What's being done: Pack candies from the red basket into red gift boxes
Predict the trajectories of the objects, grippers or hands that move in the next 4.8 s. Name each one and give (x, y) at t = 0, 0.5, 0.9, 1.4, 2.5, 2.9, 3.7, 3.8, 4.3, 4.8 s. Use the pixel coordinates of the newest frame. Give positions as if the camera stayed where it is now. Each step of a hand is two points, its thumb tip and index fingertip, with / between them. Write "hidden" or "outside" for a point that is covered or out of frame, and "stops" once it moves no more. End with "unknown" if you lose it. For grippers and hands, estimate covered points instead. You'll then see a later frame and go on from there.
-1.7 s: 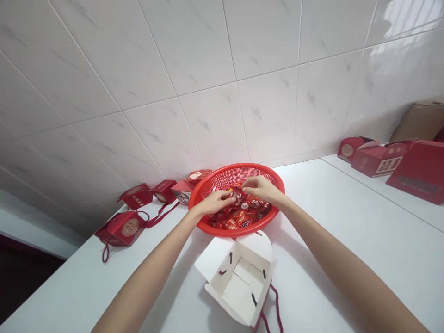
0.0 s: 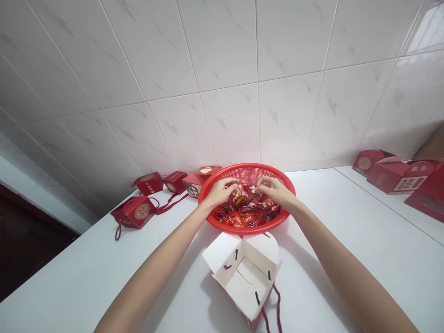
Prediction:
left hand: (239, 184)/(241, 182) (251, 195)/(248, 202) (237, 224)/(246, 217) (244, 204)/(245, 201) (246, 199)/(248, 188) (240, 185)/(238, 175) (245, 174)/(246, 169) (244, 174)/(246, 166) (242, 175)/(244, 167) (256, 213)/(266, 205)
right hand: (254, 189)/(259, 189) (248, 198)/(247, 194) (256, 186)/(255, 186) (255, 188)/(257, 187) (263, 174)/(266, 171) (261, 177)/(261, 175) (256, 182)/(255, 178) (258, 180)/(257, 176) (263, 176)/(262, 172) (268, 173)/(267, 170)

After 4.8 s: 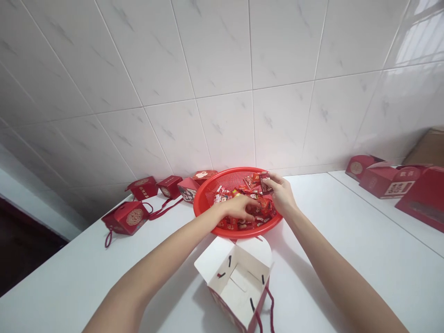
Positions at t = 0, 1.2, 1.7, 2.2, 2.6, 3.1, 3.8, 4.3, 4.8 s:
red gift box with slotted flap and cord: (238, 284) (238, 284) (238, 284) (238, 284) (238, 284) (242, 289) (246, 292) (245, 292) (247, 288)
bunch of red and orange wrapped candies: (263, 181) (264, 181) (263, 182) (264, 182) (265, 174) (247, 194) (248, 260) (247, 294) (247, 294)
red and white wrapped candy: hidden hidden hidden (244, 197) (237, 192) (244, 296) hidden hidden hidden
left hand: (251, 218)/(262, 209) (246, 206)/(258, 206) (246, 221)/(258, 212) (256, 200)/(251, 205) (245, 185)/(238, 195) (219, 266)/(227, 251) (214, 323)/(224, 250) (215, 328)/(225, 252) outside/(228, 253)
right hand: (263, 178)/(262, 175) (263, 179)/(262, 175) (262, 179)/(262, 175) (264, 177)/(265, 174) (268, 170)/(267, 165) (252, 197)/(243, 190) (250, 262)/(242, 277) (249, 257)/(232, 254) (271, 268)/(263, 245)

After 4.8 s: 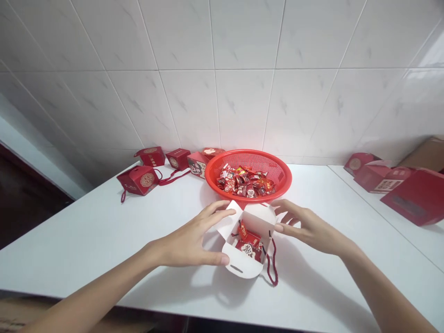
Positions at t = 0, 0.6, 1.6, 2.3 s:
left hand: (230, 263)/(236, 213) (244, 266)/(252, 242) (243, 235)/(245, 216) (245, 236)/(240, 212)
right hand: (274, 224)/(266, 210) (259, 226)/(262, 205) (268, 220)/(262, 215) (259, 227)/(255, 223)

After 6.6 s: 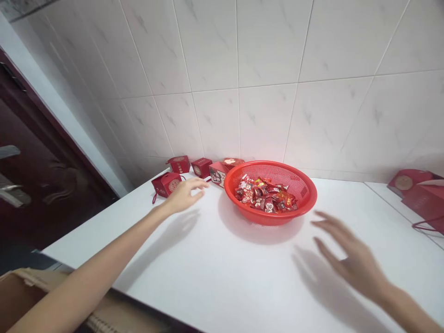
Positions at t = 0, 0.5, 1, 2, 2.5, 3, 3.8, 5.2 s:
red gift box with round gold emblem and cord: (166, 185) hidden hidden (253, 235) (252, 241) (250, 251) (262, 264) (275, 237)

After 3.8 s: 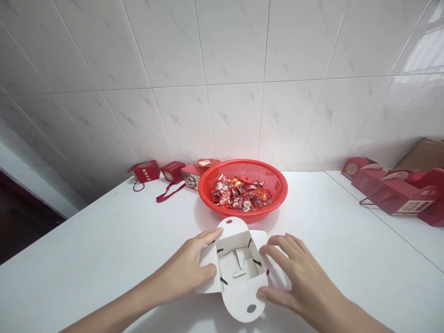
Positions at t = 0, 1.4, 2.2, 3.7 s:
red gift box with round gold emblem and cord: (240, 268) (250, 239) stops
bunch of red flower-print candy packets: hidden (256, 175) (259, 169) (266, 166)
left hand: (209, 267)/(223, 228) (241, 187)/(237, 184) (233, 180)/(230, 186) unknown
right hand: (258, 291)/(261, 262) (252, 172)/(251, 169) (254, 170)/(257, 168) (261, 169)/(263, 167)

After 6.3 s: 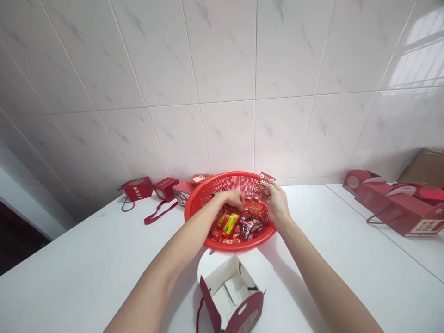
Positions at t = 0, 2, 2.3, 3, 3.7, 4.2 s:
bunch of red flower-print candy packets: (266, 184) (266, 188) (266, 188) (290, 171) (268, 216) (247, 243)
small red and orange wrapped candies: hidden hidden (249, 201) (226, 233) (232, 308) (232, 308)
left hand: (235, 213)/(236, 212) (255, 193)/(254, 191) (258, 191)/(258, 191) (232, 244)/(243, 230) (215, 307)/(229, 265) outside/(225, 251)
right hand: (262, 183)/(263, 184) (265, 183)/(269, 185) (264, 183)/(268, 185) (291, 165)/(288, 162) (259, 219)/(259, 208) (246, 254)/(263, 259)

